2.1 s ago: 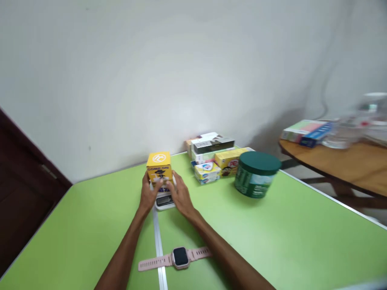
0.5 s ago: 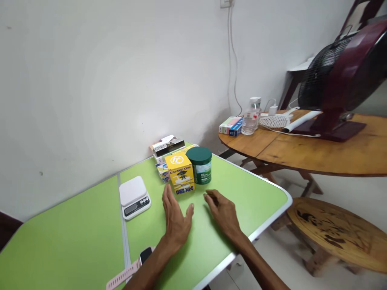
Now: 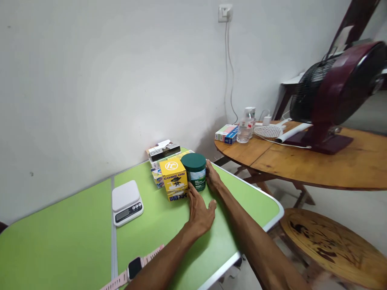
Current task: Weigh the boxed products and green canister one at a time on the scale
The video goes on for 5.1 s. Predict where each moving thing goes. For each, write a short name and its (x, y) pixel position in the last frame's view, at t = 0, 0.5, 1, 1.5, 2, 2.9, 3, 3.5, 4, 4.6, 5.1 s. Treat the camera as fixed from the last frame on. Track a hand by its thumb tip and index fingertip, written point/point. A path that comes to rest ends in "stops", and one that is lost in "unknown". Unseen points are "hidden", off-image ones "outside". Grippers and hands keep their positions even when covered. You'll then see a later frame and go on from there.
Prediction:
green canister: (195, 172) (217, 198) (130, 188) (122, 182) (122, 184) (121, 182) (116, 183) (68, 201) (62, 196) (57, 198) (57, 198)
left hand: (213, 201)/(190, 183) (226, 221)/(199, 194) (135, 207)/(121, 193) (126, 196)/(116, 185) (114, 217)/(100, 204) (128, 191)/(114, 181) (123, 191)/(109, 183) (77, 207)/(60, 205) (72, 199)/(51, 199) (151, 201)/(139, 184) unknown
right hand: (207, 158)/(195, 166) (232, 197)/(215, 188) (127, 201)/(134, 183) (114, 192)/(125, 183) (139, 198)/(148, 187) (112, 187)/(120, 179) (107, 189)/(117, 178) (65, 209)/(75, 196) (60, 225)/(66, 209) (189, 186)/(191, 182) (180, 183)/(180, 177)

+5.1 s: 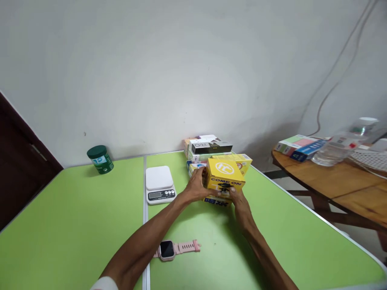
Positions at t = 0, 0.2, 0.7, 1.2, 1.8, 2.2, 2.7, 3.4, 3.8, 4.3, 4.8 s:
tall yellow COME ON box: (224, 181) (218, 185) (159, 165) (158, 166) (158, 166) (155, 164) (120, 164) (121, 155) (118, 156) stops
small white and yellow soap box: (196, 168) (196, 168) (196, 168) (196, 168) (196, 168) (196, 168) (196, 168) (196, 168) (196, 168) (201, 172) (201, 175)
right hand: (231, 188)/(224, 180) (218, 190)/(215, 186) (159, 165)/(159, 162) (176, 173)/(178, 168) (179, 181)/(179, 175) (151, 173)/(157, 166) (123, 174)/(126, 163) (124, 167)/(127, 162) (149, 182)/(150, 171) (213, 175)/(211, 174) (212, 172)/(209, 179)

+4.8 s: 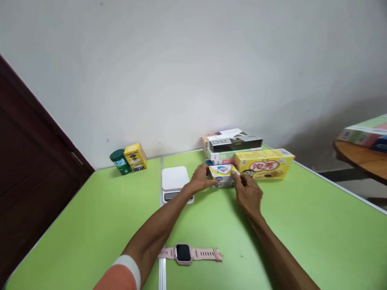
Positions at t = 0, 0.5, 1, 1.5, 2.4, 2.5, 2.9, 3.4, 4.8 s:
small white and yellow soap box: (221, 175) (199, 173) (171, 176) (173, 177) (154, 178) (136, 184) (123, 180) (120, 176) (114, 176)
long yellow snack box: (264, 164) (264, 164) (264, 164) (264, 164) (264, 164) (264, 164) (264, 164) (264, 164) (253, 166)
left hand: (222, 185)/(212, 170) (196, 186)/(187, 173) (169, 186)/(163, 173) (150, 182)/(149, 181) (150, 188)/(149, 177) (133, 192)/(132, 181) (122, 187)/(118, 179) (120, 180)/(116, 179) (259, 181)/(232, 156)
right hand: (233, 171)/(233, 179) (203, 173)/(205, 175) (175, 172)/(178, 176) (198, 179)/(198, 180) (157, 185)/(158, 175) (139, 190)/(141, 180) (126, 185)/(128, 176) unknown

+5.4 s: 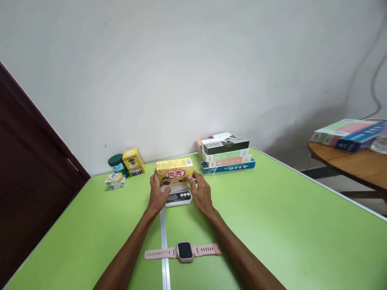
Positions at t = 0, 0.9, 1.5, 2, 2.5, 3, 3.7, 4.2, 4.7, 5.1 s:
long yellow snack box: (175, 172) (174, 175) (133, 176) (132, 174) stops
black and white carton: (226, 145) (226, 145) (226, 145) (226, 145) (226, 145) (226, 145) (226, 145) (174, 176) (172, 182) (171, 183)
left hand: (168, 187)/(158, 168) (168, 194)/(153, 179) (133, 183)/(122, 179) (134, 185)/(121, 178) (133, 185)/(118, 177) (159, 175)/(152, 169) (222, 151)/(202, 144) (168, 187)/(156, 174) (152, 187)/(144, 181) (163, 195)/(152, 184)
right hand: (190, 176)/(188, 171) (193, 180)/(196, 172) (138, 177)/(145, 170) (137, 178)/(146, 171) (134, 187)/(142, 173) (224, 166)/(230, 159) (249, 141)/(243, 139) (189, 174)/(188, 168) (203, 177)/(199, 176) (185, 185)/(187, 176)

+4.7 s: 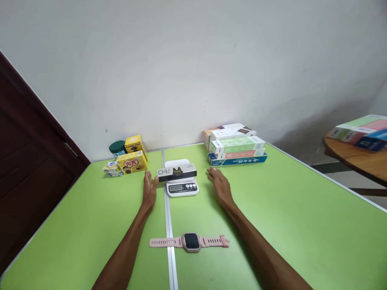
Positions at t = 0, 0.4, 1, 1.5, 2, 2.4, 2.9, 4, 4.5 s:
black and white carton: (177, 172) (177, 174) (125, 180) stops
light green toothpaste box: (238, 144) (238, 144) (238, 144) (238, 144) (238, 144) (238, 144) (238, 146) (178, 172) (178, 172)
left hand: (157, 177)/(148, 170) (169, 186)/(157, 173) (117, 184)/(109, 180) (120, 184)/(108, 180) (137, 181)/(123, 172) (214, 164)/(197, 150) (232, 151)/(215, 141) (154, 179)/(146, 173) (166, 184)/(156, 173)
right hand: (213, 170)/(206, 167) (194, 177)/(194, 167) (132, 180)/(136, 171) (125, 184)/(135, 173) (224, 162)/(227, 155) (273, 148)/(270, 143) (265, 146)/(255, 144) (212, 171)/(209, 174) (200, 176)/(200, 167)

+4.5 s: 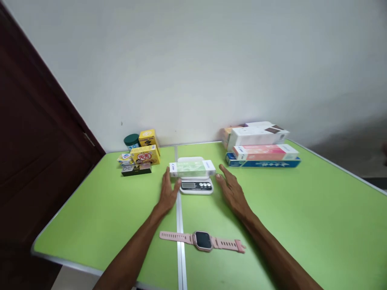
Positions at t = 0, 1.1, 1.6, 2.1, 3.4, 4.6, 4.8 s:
light green toothpaste box: (192, 168) (132, 165) stops
pink toothpaste box: (265, 152) (265, 152) (265, 152) (265, 152) (193, 163) (182, 160) (156, 158)
left hand: (179, 180)/(168, 168) (127, 170)/(120, 167) (128, 170)/(115, 168) (207, 167)/(191, 150) (182, 171)/(172, 160) (170, 171)/(160, 160) (145, 167)/(136, 159)
right hand: (216, 174)/(216, 165) (139, 168)/(147, 159) (140, 172)/(149, 160) (300, 160)/(315, 155) (214, 168)/(212, 162) (199, 166)/(203, 158) (170, 162)/(174, 153)

